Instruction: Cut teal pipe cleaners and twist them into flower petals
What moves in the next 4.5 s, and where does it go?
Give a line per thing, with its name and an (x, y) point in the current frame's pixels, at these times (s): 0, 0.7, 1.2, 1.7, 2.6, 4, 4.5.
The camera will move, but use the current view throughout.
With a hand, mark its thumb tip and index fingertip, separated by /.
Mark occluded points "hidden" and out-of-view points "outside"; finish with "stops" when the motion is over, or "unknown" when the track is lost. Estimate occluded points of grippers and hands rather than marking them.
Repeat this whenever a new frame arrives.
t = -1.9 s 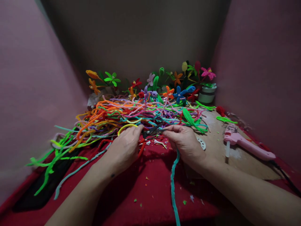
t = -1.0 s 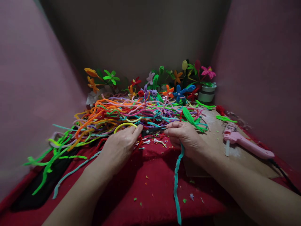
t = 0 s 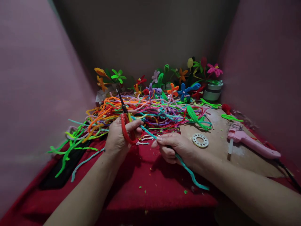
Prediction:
scissors with red and yellow handles: (126, 116) (122, 114) (133, 118) (149, 129) (149, 129) (100, 112) (103, 111)
teal pipe cleaner: (169, 148) (164, 130) (170, 122) (170, 123) (169, 124) (147, 132) (147, 126)
left hand: (142, 120)/(136, 112) (135, 117)/(129, 111) (134, 128)/(135, 111) (146, 137)/(149, 120) (142, 135)/(147, 122) (119, 115)/(112, 108) (120, 114)/(115, 107)
right hand: (157, 139)/(153, 146) (163, 131)/(169, 139) (170, 123)/(169, 126) (170, 127)/(167, 127) (169, 127)/(170, 130) (157, 140)/(160, 146) (162, 133)/(157, 133)

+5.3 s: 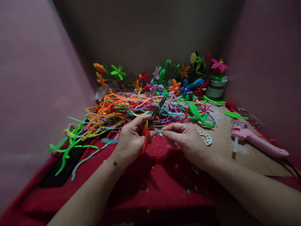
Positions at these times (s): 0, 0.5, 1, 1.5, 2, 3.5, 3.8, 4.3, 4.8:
scissors with red and yellow handles: (150, 122) (152, 130) (149, 124) (149, 130) (147, 132) (138, 125) (155, 145) (151, 151) (151, 151)
teal pipe cleaner: (158, 132) (162, 132) (159, 128) (158, 128) (153, 141) (143, 160) (141, 136) (139, 119) (138, 117)
left hand: (159, 132)/(155, 118) (158, 136)/(158, 122) (151, 134)/(155, 119) (144, 138)/(154, 125) (143, 135)/(152, 126) (143, 134)/(145, 130) (154, 149)/(158, 144) (156, 126)/(158, 124) (155, 127)/(156, 133)
right hand: (163, 133)/(162, 135) (166, 133)/(167, 133) (167, 131)/(168, 130) (168, 127)/(168, 127) (168, 129)/(169, 130) (170, 125)/(174, 126) (177, 113)/(183, 116) (166, 124)/(166, 127) (155, 144)/(155, 151)

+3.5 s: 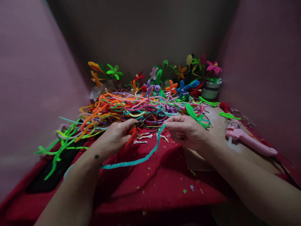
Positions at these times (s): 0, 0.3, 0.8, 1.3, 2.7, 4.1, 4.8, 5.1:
scissors with red and yellow handles: (135, 126) (151, 146) (147, 152) stops
teal pipe cleaner: (139, 161) (137, 137) (135, 120) (134, 117) (127, 131) (146, 127) (154, 137) (154, 137)
left hand: (139, 135)/(142, 131) (150, 150)/(154, 145) (152, 127)/(154, 125) (152, 127)/(152, 134) (108, 109)/(114, 108) (143, 124)/(144, 121) (152, 131)/(153, 131) (147, 121)/(150, 126)
right hand: (167, 125)/(170, 127) (174, 114)/(180, 117) (163, 124)/(163, 127) (151, 145)/(151, 152) (151, 148)/(151, 150) (166, 152)/(146, 147) (155, 142)/(150, 148) (154, 141)/(148, 145)

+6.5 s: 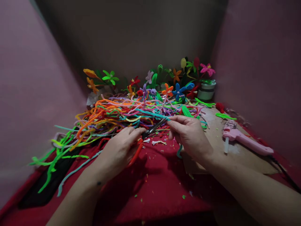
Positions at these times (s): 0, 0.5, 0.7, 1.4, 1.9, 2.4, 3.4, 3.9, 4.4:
left hand: (138, 141)/(146, 132) (138, 140)/(143, 130) (138, 140)/(143, 128) (133, 141)/(141, 129) (133, 140)/(139, 135) (134, 140)/(141, 131) (133, 140)/(140, 131) (136, 143)/(142, 137) (138, 143)/(143, 136)

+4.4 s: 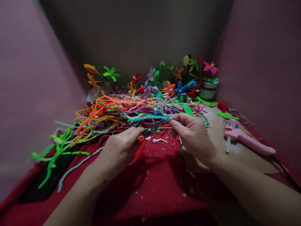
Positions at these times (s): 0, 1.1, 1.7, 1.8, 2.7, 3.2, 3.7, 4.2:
scissors with red and yellow handles: (143, 134) (146, 151) stops
teal pipe cleaner: (169, 118) (155, 130) (140, 129) (141, 131) (137, 128) (111, 137) (119, 121) (115, 126)
left hand: (139, 140)/(145, 133) (153, 139)/(155, 129) (141, 123)/(142, 125) (140, 122)/(141, 124) (132, 120)/(134, 119) (145, 127)/(150, 130) (119, 112)/(128, 116) (112, 112)/(122, 115)
right hand: (170, 121)/(170, 127) (159, 139)/(159, 140) (152, 146)/(153, 149) (151, 147)/(154, 150) (154, 143)/(157, 145) (153, 144)/(161, 149) (153, 145)/(151, 153) (151, 154)/(151, 163)

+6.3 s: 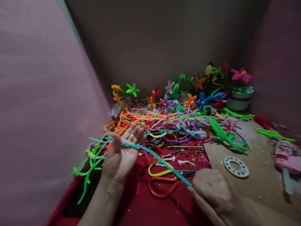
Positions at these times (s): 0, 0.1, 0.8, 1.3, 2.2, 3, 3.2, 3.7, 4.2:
teal pipe cleaner: (153, 153) (148, 152) (189, 154) (192, 148) (200, 140) (192, 156) (189, 148) (180, 142) (178, 139)
left hand: (121, 131)/(132, 126) (144, 143)/(148, 137) (195, 152)/(189, 152) (204, 152)/(195, 152) (179, 144)/(175, 147) (199, 159)/(193, 157) (196, 159)/(192, 155) (190, 150)/(185, 155) (191, 150)/(187, 151)
right hand: (194, 192)/(201, 206) (194, 191)/(202, 205) (199, 157)/(195, 162) (193, 145)/(197, 151) (204, 136)/(205, 140) (190, 156)/(195, 163) (190, 164)/(195, 171) (192, 166)/(188, 170) (195, 163)/(194, 159)

